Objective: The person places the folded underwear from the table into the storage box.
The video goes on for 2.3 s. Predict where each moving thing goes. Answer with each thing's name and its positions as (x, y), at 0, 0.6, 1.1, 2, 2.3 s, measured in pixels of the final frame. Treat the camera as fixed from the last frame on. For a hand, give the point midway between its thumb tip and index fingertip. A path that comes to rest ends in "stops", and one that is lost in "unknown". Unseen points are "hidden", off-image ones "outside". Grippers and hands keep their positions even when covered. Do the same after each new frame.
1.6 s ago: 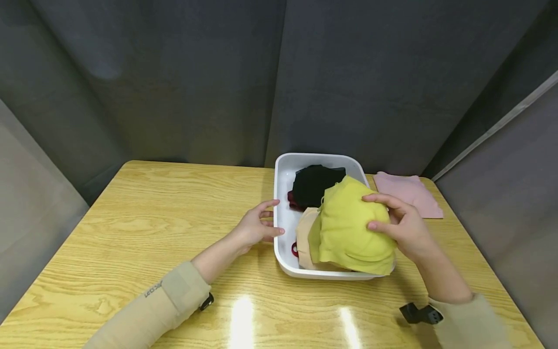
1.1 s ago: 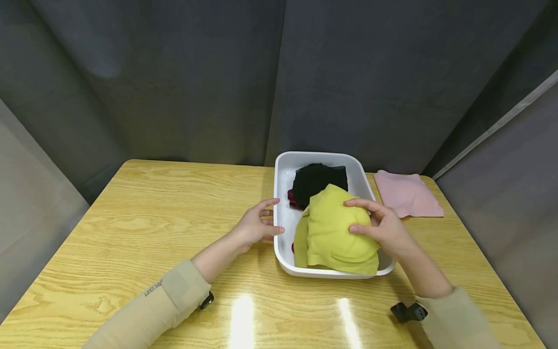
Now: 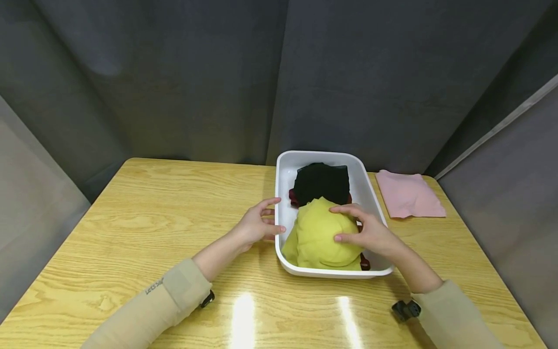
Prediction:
right hand: (339, 223) (337, 224) (343, 219) (372, 197) (385, 189)

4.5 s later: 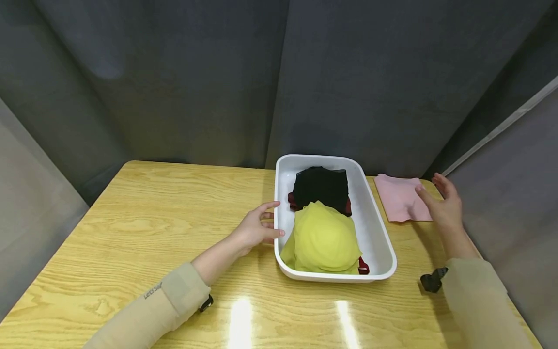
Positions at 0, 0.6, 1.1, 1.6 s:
right hand: (431, 180) (433, 185) (433, 189) (431, 194)

